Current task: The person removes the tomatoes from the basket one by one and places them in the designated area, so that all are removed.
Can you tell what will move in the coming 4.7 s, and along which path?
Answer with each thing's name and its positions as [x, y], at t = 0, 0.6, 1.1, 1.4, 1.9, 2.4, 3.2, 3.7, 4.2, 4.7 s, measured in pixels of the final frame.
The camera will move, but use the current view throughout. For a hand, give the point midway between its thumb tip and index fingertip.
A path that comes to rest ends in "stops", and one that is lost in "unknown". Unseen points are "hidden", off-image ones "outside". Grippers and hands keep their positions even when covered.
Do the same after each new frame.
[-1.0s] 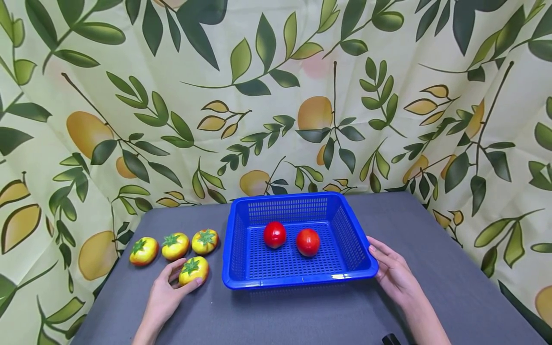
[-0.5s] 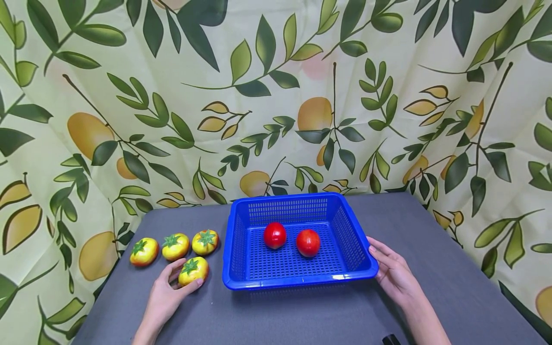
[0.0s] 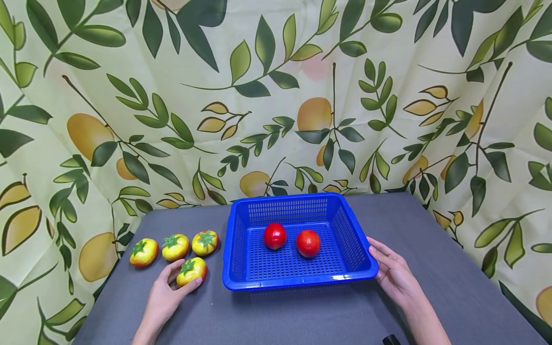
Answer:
left hand: [192, 271] [192, 271] [193, 272] [193, 272] [192, 271] [191, 270] [190, 268] [188, 265] [181, 260] [204, 251]

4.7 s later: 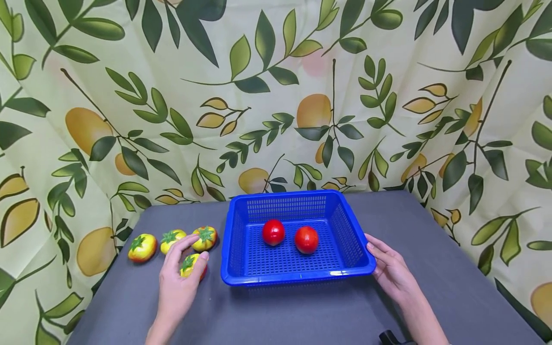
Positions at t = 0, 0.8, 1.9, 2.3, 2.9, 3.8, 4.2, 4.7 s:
yellow-red tomato with green stem: [306, 240] [306, 240] [307, 239] [309, 246] [317, 250] [322, 259] stops
left hand: [203, 247] [300, 237] [310, 238] [312, 241] [319, 249] [323, 260] stops

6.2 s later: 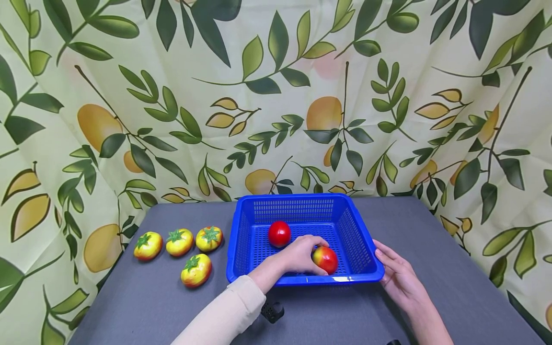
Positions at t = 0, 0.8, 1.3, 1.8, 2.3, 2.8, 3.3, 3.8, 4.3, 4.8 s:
yellow-red tomato with green stem: [324, 260] [326, 261] [327, 261] [333, 265] [334, 265] [335, 265] [335, 265] [333, 263] [331, 261] [330, 255]

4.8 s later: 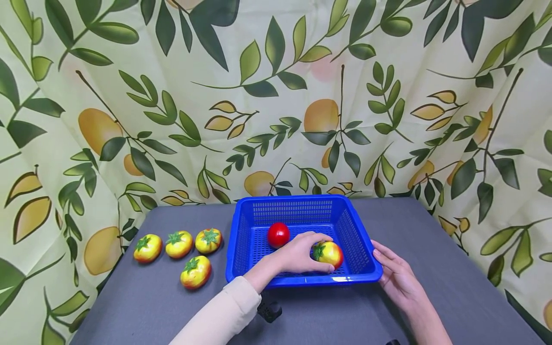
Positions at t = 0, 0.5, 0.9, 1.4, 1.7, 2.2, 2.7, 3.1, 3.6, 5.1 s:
yellow-red tomato with green stem: [328, 255] [301, 237] [282, 242] [233, 240] [205, 245] [164, 253] [164, 265] [164, 269] [165, 270] [171, 267]
left hand: [337, 257] [311, 237] [290, 241] [239, 240] [206, 243] [163, 252] [162, 265] stops

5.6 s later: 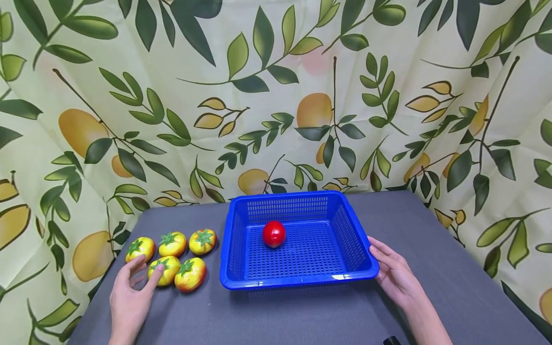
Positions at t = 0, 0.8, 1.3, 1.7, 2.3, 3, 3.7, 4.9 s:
glossy red and yellow tomato: [273, 234] [273, 234] [273, 234] [276, 237] [277, 247] [284, 249] [284, 254] [284, 254]
left hand: [152, 262] [270, 242] [284, 236] [284, 236] [283, 243] [285, 250] [288, 255] [292, 256]

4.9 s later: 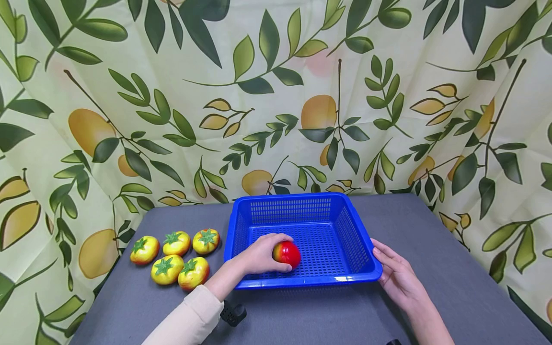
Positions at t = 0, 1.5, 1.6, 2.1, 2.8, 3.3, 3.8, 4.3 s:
glossy red and yellow tomato: [287, 255] [287, 252] [287, 252] [275, 239] [210, 238] [162, 253] [134, 263] [122, 271]
left hand: [295, 256] [294, 252] [294, 252] [282, 240] [211, 235] [163, 251] [132, 260] [119, 268]

